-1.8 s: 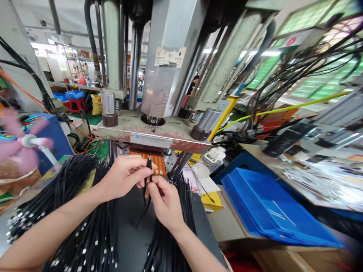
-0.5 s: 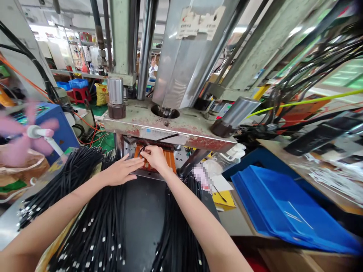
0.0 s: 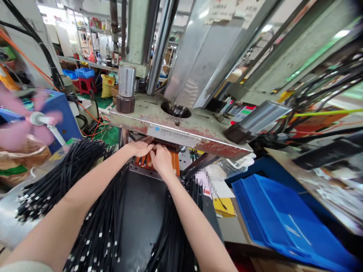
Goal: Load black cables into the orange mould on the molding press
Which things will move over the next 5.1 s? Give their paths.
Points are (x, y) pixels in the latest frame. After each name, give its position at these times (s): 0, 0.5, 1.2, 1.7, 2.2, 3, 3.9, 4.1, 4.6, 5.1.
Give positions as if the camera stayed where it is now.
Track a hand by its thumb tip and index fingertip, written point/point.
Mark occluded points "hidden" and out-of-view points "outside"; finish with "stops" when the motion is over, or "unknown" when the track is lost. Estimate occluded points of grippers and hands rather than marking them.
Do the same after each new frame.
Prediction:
pair of black cables: (142, 160) (147, 152) stops
pair of black cables: hidden hidden (182, 186) (182, 177) (166, 152) (153, 159) (157, 154) stops
pair of black cables: hidden hidden hidden hidden hidden hidden (135, 161) (149, 169) (182, 194) (177, 187)
left hand: (153, 145)/(153, 143) (136, 156)/(134, 152) (159, 166)/(159, 166) (198, 146)/(196, 149) (152, 167)/(157, 164) (159, 140)/(159, 139) (138, 162)/(139, 161) (155, 171)/(154, 170) (191, 175)/(194, 177) (192, 170)/(190, 171)
right hand: (152, 149)/(151, 150) (178, 175)/(182, 180) (173, 185)/(169, 185) (159, 180)/(158, 183) (154, 147)/(154, 151) (158, 151)/(160, 152) (186, 196)/(184, 199) (189, 195)/(191, 189) (180, 195)/(171, 197) (176, 189)/(167, 188)

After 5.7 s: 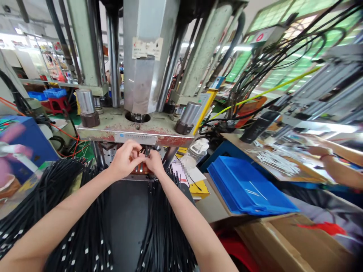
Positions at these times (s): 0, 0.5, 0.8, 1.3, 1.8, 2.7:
pair of black cables: (145, 153) (141, 167) (139, 164) (139, 159) stops
black cable: hidden hidden hidden hidden (110, 169) (152, 165)
black cable: hidden hidden hidden hidden (153, 194) (154, 165)
left hand: (143, 159)/(145, 155) (140, 172)/(144, 162) (144, 149)/(143, 146) (103, 172)/(96, 175) (113, 170)/(110, 176) (157, 155)/(161, 157)
right hand: (141, 155)/(141, 160) (143, 155)/(140, 154) (141, 158)/(142, 160) (166, 187)/(172, 191) (156, 191)/(153, 189) (146, 172)/(146, 176)

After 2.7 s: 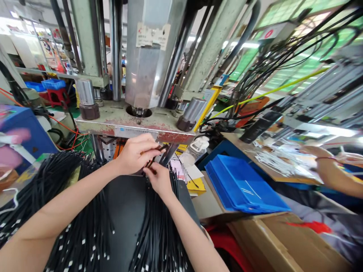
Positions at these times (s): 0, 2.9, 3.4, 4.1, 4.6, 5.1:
black cable: (151, 160) (144, 155) stops
left hand: (157, 150)/(161, 152) outside outside outside/(21, 256) (75, 176)/(69, 174) (97, 164)/(93, 163)

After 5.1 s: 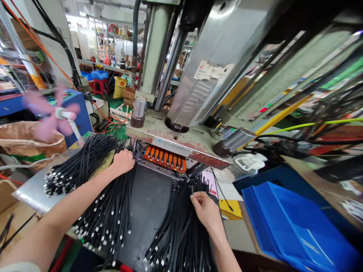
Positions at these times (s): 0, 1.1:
left hand: (134, 159)/(131, 157) (177, 168)/(175, 172)
right hand: (192, 194)/(193, 197) (176, 166)/(177, 168)

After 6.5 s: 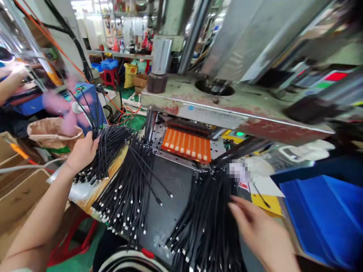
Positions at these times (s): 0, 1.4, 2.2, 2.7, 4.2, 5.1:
pair of black cables: hidden (171, 122) (176, 136) (165, 139) (173, 133) (170, 136)
left hand: (101, 140)/(99, 141) (172, 131)/(170, 125) (170, 147)/(175, 137) (178, 125)/(179, 121) (172, 144)/(176, 136) (146, 152)/(142, 153)
right hand: (231, 203)/(226, 199) (175, 122)/(174, 126) (185, 123)/(181, 123) (177, 173)/(178, 174) (177, 128)/(176, 127) (212, 184)/(214, 191)

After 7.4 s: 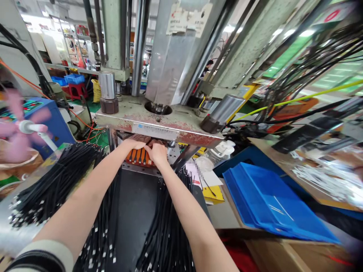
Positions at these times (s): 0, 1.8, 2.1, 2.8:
pair of black cables: (142, 155) hidden hidden (145, 146)
pair of black cables: hidden (152, 174) (157, 157) (155, 152)
left hand: (151, 138)/(153, 136) (164, 159)/(166, 164) (156, 164)/(160, 157) (151, 170)/(157, 162)
right hand: (146, 146)/(149, 147) (144, 187)/(149, 188) unknown

